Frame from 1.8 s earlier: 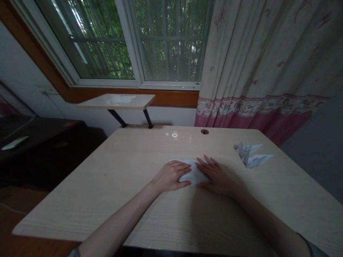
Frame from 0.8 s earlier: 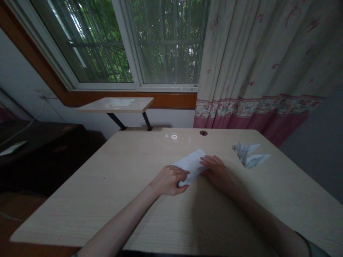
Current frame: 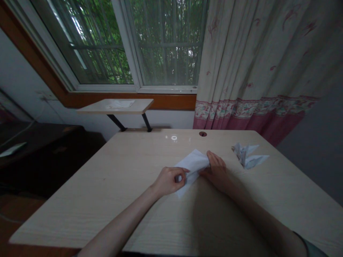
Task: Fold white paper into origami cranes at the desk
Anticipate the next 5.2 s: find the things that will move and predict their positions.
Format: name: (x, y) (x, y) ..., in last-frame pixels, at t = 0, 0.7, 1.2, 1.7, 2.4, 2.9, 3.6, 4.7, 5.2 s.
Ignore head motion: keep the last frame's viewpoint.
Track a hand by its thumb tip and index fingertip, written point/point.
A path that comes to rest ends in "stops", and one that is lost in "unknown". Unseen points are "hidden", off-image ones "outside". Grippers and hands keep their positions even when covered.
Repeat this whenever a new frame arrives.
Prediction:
left hand: (182, 179)/(184, 182) (178, 169)/(178, 173) (169, 158)/(168, 160) (160, 152)/(164, 150) (176, 164)/(180, 159) (178, 167)/(179, 159) (177, 167)/(177, 162) (174, 164)/(176, 153) (171, 162)/(178, 156)
right hand: (202, 169)/(207, 152) (210, 168)/(204, 157) (206, 168)/(204, 164) (211, 169)/(202, 161) (209, 170)/(200, 166) (207, 166)/(203, 160) (206, 165)/(205, 161) (210, 160)/(208, 159) (213, 160)/(207, 158)

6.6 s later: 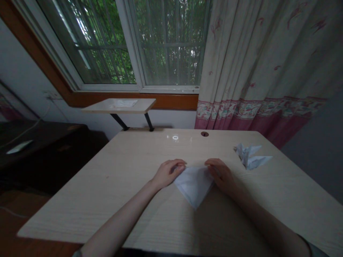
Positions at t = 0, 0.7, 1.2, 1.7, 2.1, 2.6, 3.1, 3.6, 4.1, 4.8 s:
left hand: (184, 168)/(186, 165) (187, 177)/(191, 172) (189, 178)/(191, 171) (190, 179)/(191, 166) (191, 180)/(191, 165) (191, 180)/(188, 163) unknown
right hand: (211, 168)/(206, 165) (203, 176)/(195, 171) (201, 180)/(194, 172) (200, 179)/(194, 167) (200, 179)/(194, 167) (199, 179)/(195, 166) (199, 179)/(196, 164) (198, 179)/(198, 164) (198, 180)/(199, 163) (203, 195)/(196, 168)

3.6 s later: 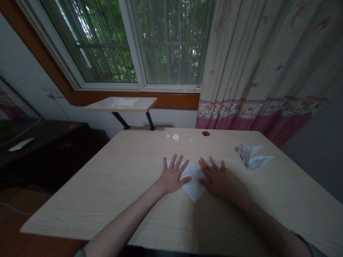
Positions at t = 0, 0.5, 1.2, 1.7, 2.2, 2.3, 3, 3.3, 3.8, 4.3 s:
white square paper sheet: (194, 178) (194, 178) (194, 177) (194, 176) (193, 172) (193, 173) (194, 187) (195, 185) (195, 181) (194, 177)
left hand: (192, 179)/(188, 161) (191, 178)/(184, 158) (188, 194)/(191, 162) (189, 187)/(190, 167) (187, 171)/(188, 169) (186, 170)/(189, 168) (183, 172)/(188, 169) (182, 169)/(185, 162) (182, 165)/(184, 162) (181, 163)/(184, 160)
right hand: (199, 178)/(198, 163) (199, 179)/(200, 162) (204, 194)/(197, 168) (203, 186)/(198, 169) (204, 180)/(199, 171) (205, 178)/(199, 170) (211, 174)/(207, 174) (211, 173)/(207, 168) (210, 168)/(209, 156) (210, 166)/(206, 154)

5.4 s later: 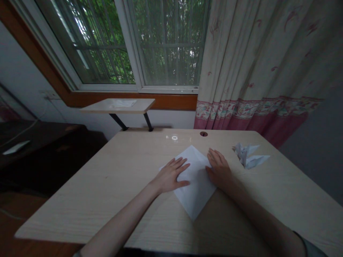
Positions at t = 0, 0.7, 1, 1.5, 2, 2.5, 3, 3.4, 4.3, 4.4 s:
white square paper sheet: (193, 178) (191, 172) (189, 169) (189, 171) (190, 173) (191, 172) (191, 171) (193, 180) stops
left hand: (189, 185)/(190, 165) (184, 173)/(183, 160) (179, 166)/(177, 156) (174, 161)/(170, 155) (173, 161)/(173, 153) (173, 158)/(174, 152) (175, 160)/(177, 157) (175, 164)/(183, 166) (185, 168)/(187, 171) (187, 171)/(189, 172)
right hand: (209, 165)/(207, 155) (207, 168)/(203, 163) (203, 169)/(202, 167) (202, 176)/(199, 176) (199, 183)/(192, 175) (195, 189)/(188, 177) (195, 187)/(193, 165) (206, 173)/(207, 153) (211, 169)/(201, 167) (209, 169)/(200, 168)

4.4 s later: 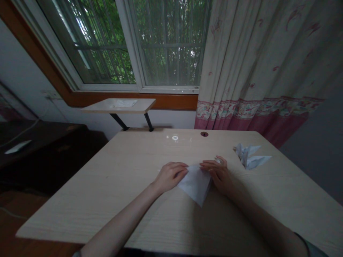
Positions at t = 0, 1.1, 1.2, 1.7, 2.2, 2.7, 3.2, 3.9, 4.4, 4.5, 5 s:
white square paper sheet: (196, 181) (194, 178) (193, 177) (192, 176) (191, 175) (186, 173) (186, 173) (187, 172) (188, 178) stops
left hand: (187, 171)/(190, 172) (189, 179)/(193, 167) (188, 177)/(192, 166) (183, 175)/(192, 165) (188, 173)/(191, 157) (185, 167)/(186, 156) (184, 167)/(186, 157) (188, 177)/(188, 164) stops
right hand: (209, 169)/(200, 169) (204, 171)/(197, 167) (203, 170)/(197, 166) (214, 162)/(207, 155) (214, 161)/(212, 154) (212, 161)/(209, 156) (213, 160)/(212, 154) (209, 165)/(204, 158) (199, 178)/(193, 170) (199, 179)/(193, 169) (196, 181)/(193, 167)

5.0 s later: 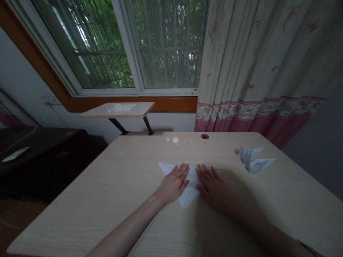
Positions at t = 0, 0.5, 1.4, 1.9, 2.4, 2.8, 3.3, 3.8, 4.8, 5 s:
white square paper sheet: (190, 183) (190, 184) (191, 181) (191, 181) (192, 180) (192, 179) (192, 182) (193, 178) (193, 171) (193, 171)
left hand: (189, 181)/(192, 169) (190, 181)/(191, 169) (186, 178)/(183, 163) (188, 182)/(187, 164) (186, 175)/(188, 167) (189, 186)/(191, 170) (181, 170)/(184, 165) (176, 167)/(179, 164) (183, 174)/(187, 168) (187, 179)/(189, 169)
right hand: (198, 186)/(195, 171) (198, 188)/(194, 172) (198, 186)/(197, 168) (200, 191)/(197, 169) (203, 182)/(199, 171) (208, 173)/(202, 169) (210, 168)/(204, 166) (212, 166)/(209, 161) (212, 165)/(208, 158) (210, 168)/(205, 162)

